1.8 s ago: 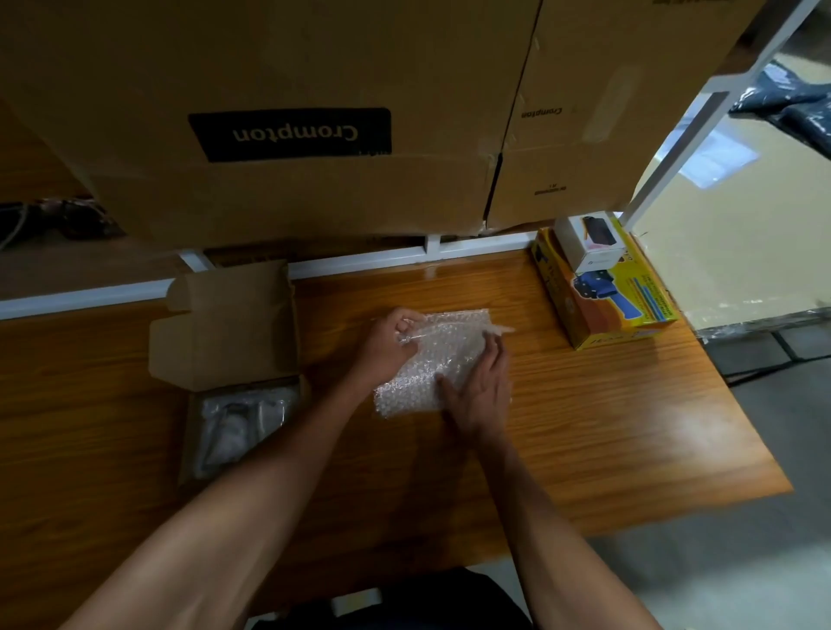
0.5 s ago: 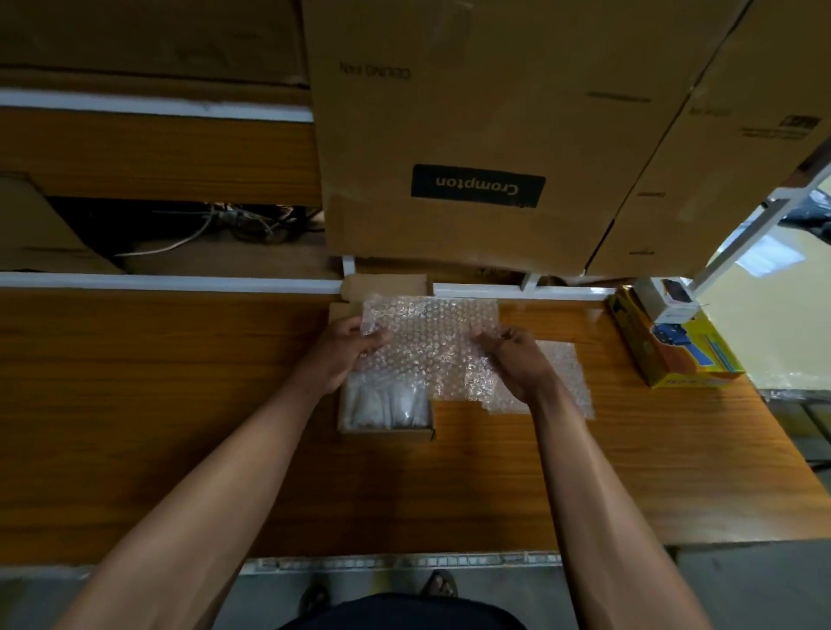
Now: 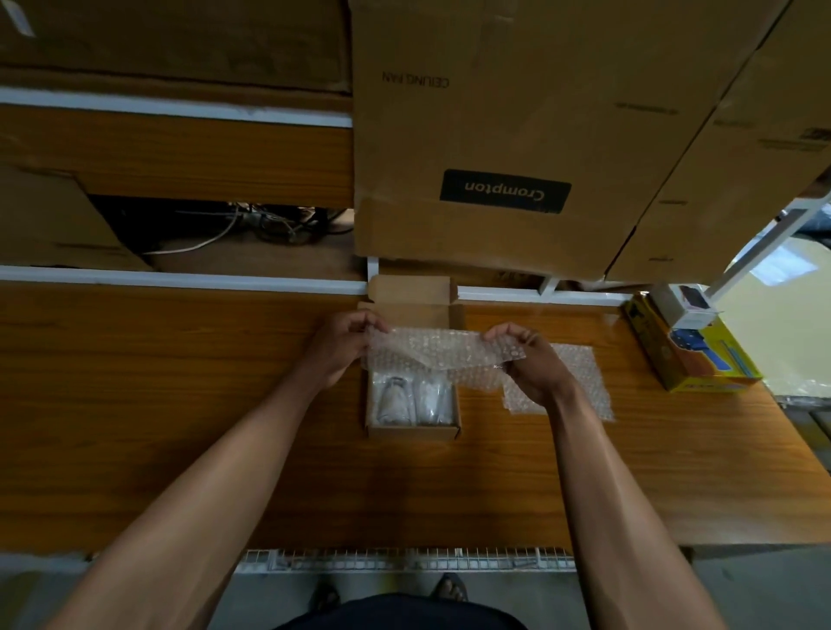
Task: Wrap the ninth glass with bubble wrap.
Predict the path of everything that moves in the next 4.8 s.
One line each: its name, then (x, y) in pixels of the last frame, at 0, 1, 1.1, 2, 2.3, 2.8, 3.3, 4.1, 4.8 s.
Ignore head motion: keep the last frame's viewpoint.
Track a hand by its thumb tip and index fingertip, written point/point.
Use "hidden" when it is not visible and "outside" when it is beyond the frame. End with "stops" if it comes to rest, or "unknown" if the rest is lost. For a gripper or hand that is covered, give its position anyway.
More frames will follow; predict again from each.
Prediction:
bubble wrap sheet with a notched edge: (439, 355) (425, 346) (424, 347) (418, 344) (424, 350) (425, 358) (422, 376) (428, 397) (428, 384)
left hand: (377, 339)/(387, 334) (380, 347)/(384, 332) (390, 351)/(392, 336) (372, 336)/(373, 324) (369, 341)/(373, 333) (373, 348)/(377, 345) (368, 374)/(373, 374) (389, 410)/(398, 401) (405, 400)/(390, 403)
right hand: (491, 346)/(485, 343) (462, 335)/(469, 303) (458, 331)/(462, 299) (468, 339)/(465, 336) (477, 349)/(471, 341) (475, 359)/(470, 355) (475, 381)/(469, 377) (464, 388)/(461, 377) (457, 378)/(456, 365)

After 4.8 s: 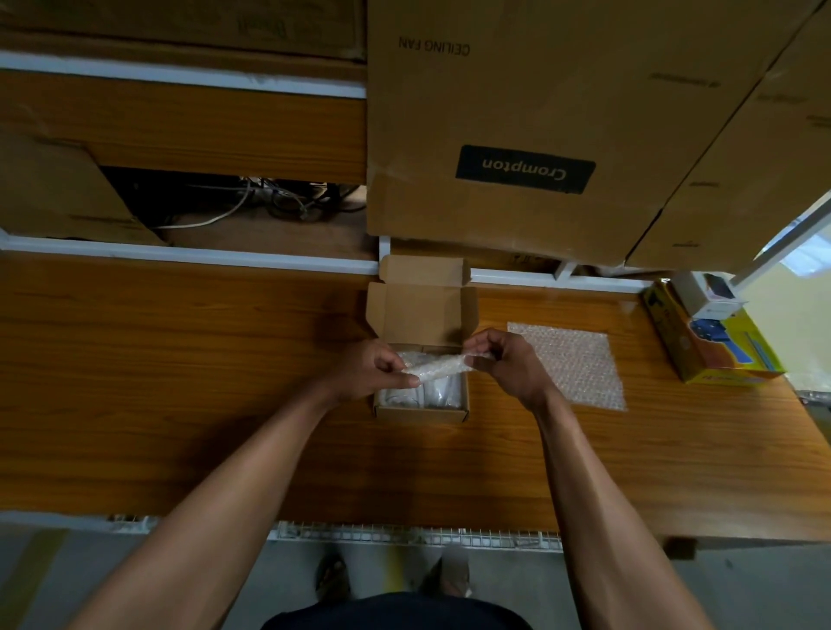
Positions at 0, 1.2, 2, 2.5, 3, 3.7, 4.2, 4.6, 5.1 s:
bubble wrap sheet with a notched edge: (438, 368) (414, 403) (420, 405) (419, 405) (420, 404) (422, 406) (438, 409) hidden hidden
left hand: (414, 383)/(399, 385) (395, 404)/(398, 392) (385, 404)/(396, 401) (390, 412)/(388, 410) (387, 410)/(390, 410) (394, 416)/(392, 407) (418, 414)/(431, 408) (426, 421)/(440, 399) (441, 420)/(442, 407)
right hand: (468, 362)/(467, 349) (452, 402)/(440, 398) (446, 419)/(447, 413) (446, 418)/(453, 414) (447, 426)/(456, 421) (462, 422)/(454, 406) (464, 424)/(458, 418) (455, 416)/(440, 371) (452, 422)/(439, 370)

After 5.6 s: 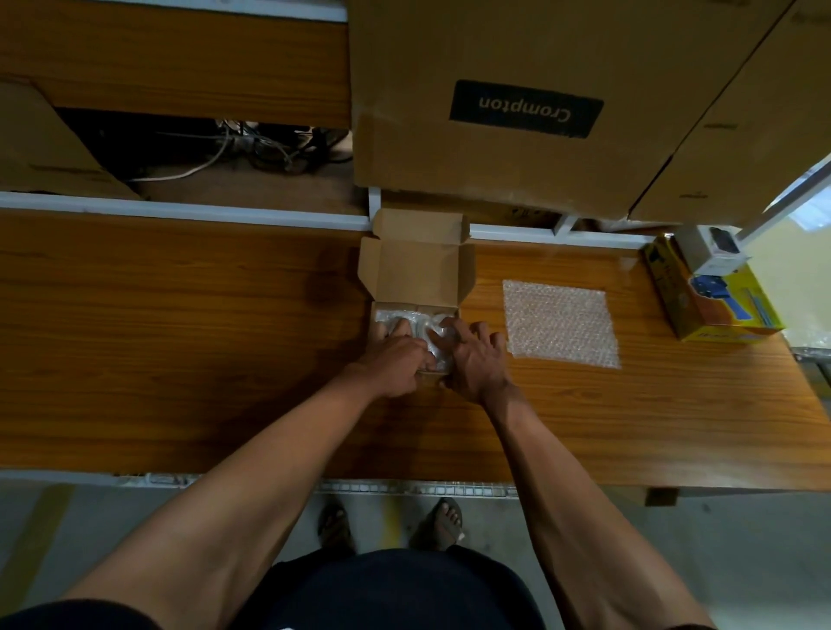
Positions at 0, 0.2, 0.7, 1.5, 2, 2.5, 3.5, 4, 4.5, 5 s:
left hand: (422, 375)/(434, 369) (418, 375)/(435, 366) (433, 385)/(450, 366) (429, 383)/(429, 371) (409, 388)/(417, 370) (410, 386)/(415, 369) (382, 375)/(381, 365) (387, 377)/(380, 368) (410, 339)/(395, 312) (415, 332)/(393, 314)
right hand: (441, 383)/(430, 326) (442, 386)/(431, 325) (450, 382)/(434, 326) (440, 383)/(437, 324) (437, 386)/(442, 359) (440, 378)/(448, 373) (437, 381)/(451, 376) (422, 382)/(451, 370) (429, 340)/(442, 314) (424, 340)/(441, 315)

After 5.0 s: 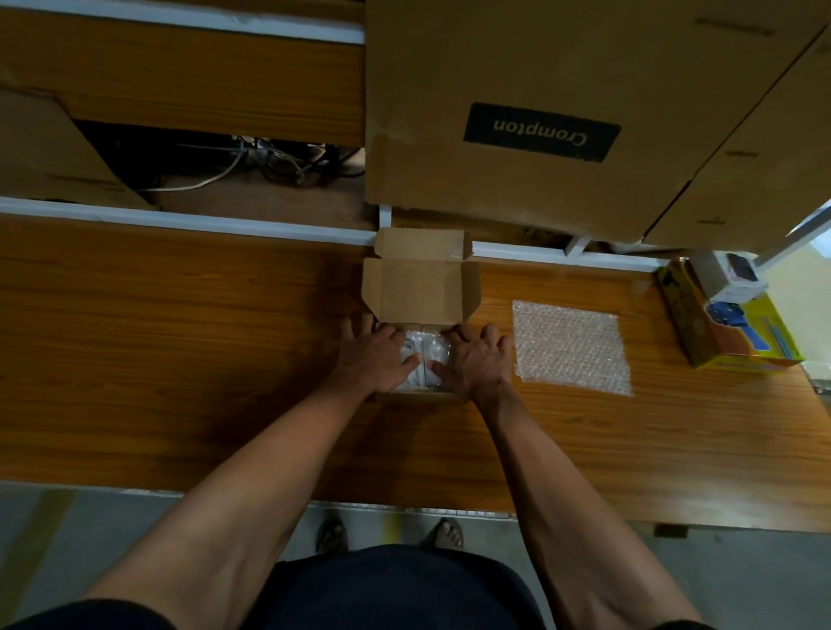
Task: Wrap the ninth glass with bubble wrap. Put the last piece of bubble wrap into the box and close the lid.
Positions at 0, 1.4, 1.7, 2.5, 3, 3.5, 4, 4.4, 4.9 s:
left hand: (422, 353)/(401, 333) (440, 374)/(423, 364) (433, 361)/(419, 343) (408, 360)/(395, 341) (403, 402)/(391, 392) (384, 400)/(387, 393) (387, 393)/(391, 389) (443, 363)/(446, 354) (541, 339)/(537, 315)
right hand: (431, 362)/(449, 336) (438, 375)/(460, 341) (444, 385)/(464, 331) (444, 370)/(459, 341) (429, 402)/(431, 392) (426, 399)/(433, 395) (431, 402)/(434, 396) (496, 370)/(494, 365) (581, 348)/(583, 332)

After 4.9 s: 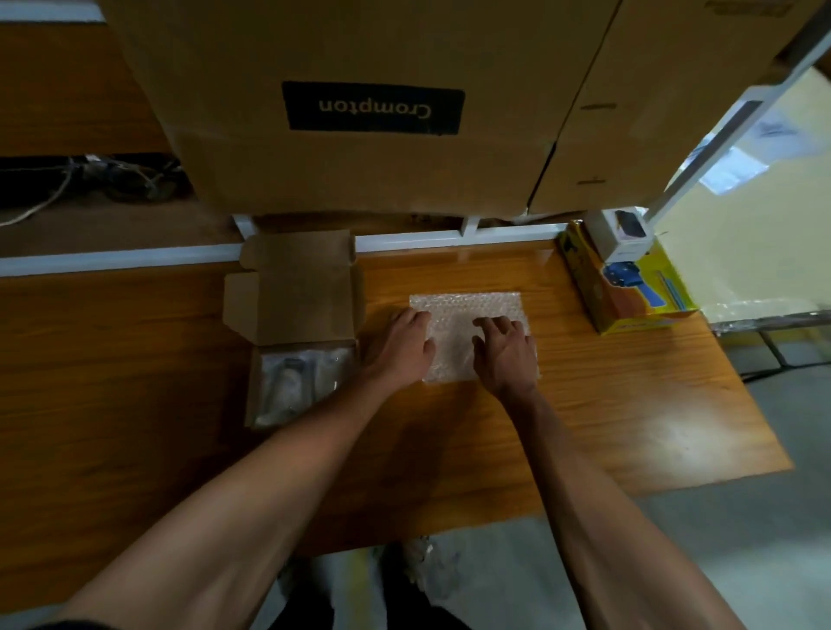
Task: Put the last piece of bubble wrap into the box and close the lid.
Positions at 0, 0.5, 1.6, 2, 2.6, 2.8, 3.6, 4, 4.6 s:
rectangular bubble wrap sheet: (467, 336) (471, 338) (377, 362) (297, 389) (302, 386) (301, 385) (307, 386) stops
left hand: (432, 338)/(427, 311) (439, 308)/(433, 290) (321, 321)/(318, 314) (244, 353)/(236, 349) (251, 334)/(251, 325) (262, 333)/(260, 324) (288, 375)/(283, 355) (291, 383)/(278, 354) (294, 388)/(281, 351)
right hand: (477, 340)/(479, 320) (498, 318)/(501, 283) (434, 303)/(431, 323) (368, 336)/(366, 333) (375, 328)/(381, 313) (332, 354)/(332, 331) (321, 375)/(326, 347) (317, 378)/(334, 349) (313, 387)/(338, 350)

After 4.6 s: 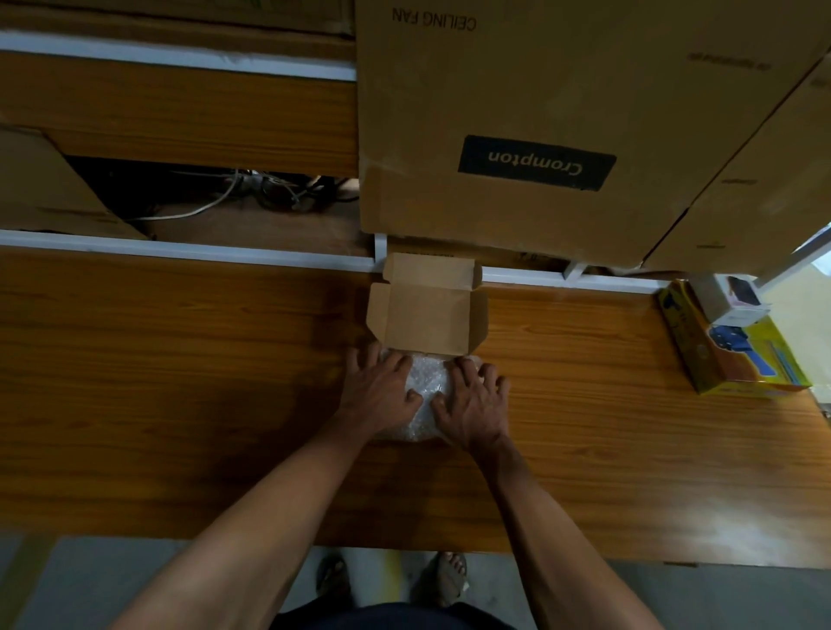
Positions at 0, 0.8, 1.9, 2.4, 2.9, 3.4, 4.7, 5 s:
left hand: (417, 391)/(404, 357) (422, 389)/(406, 355) (420, 398)/(401, 364) (407, 388)/(396, 363) (412, 386)/(393, 359) (409, 384)/(393, 359) (402, 402)/(391, 397) (407, 420)/(387, 394)
right hand: (434, 394)/(454, 364) (431, 393)/(455, 368) (434, 393)/(456, 369) (429, 396)/(442, 358) (416, 396)/(423, 358) stops

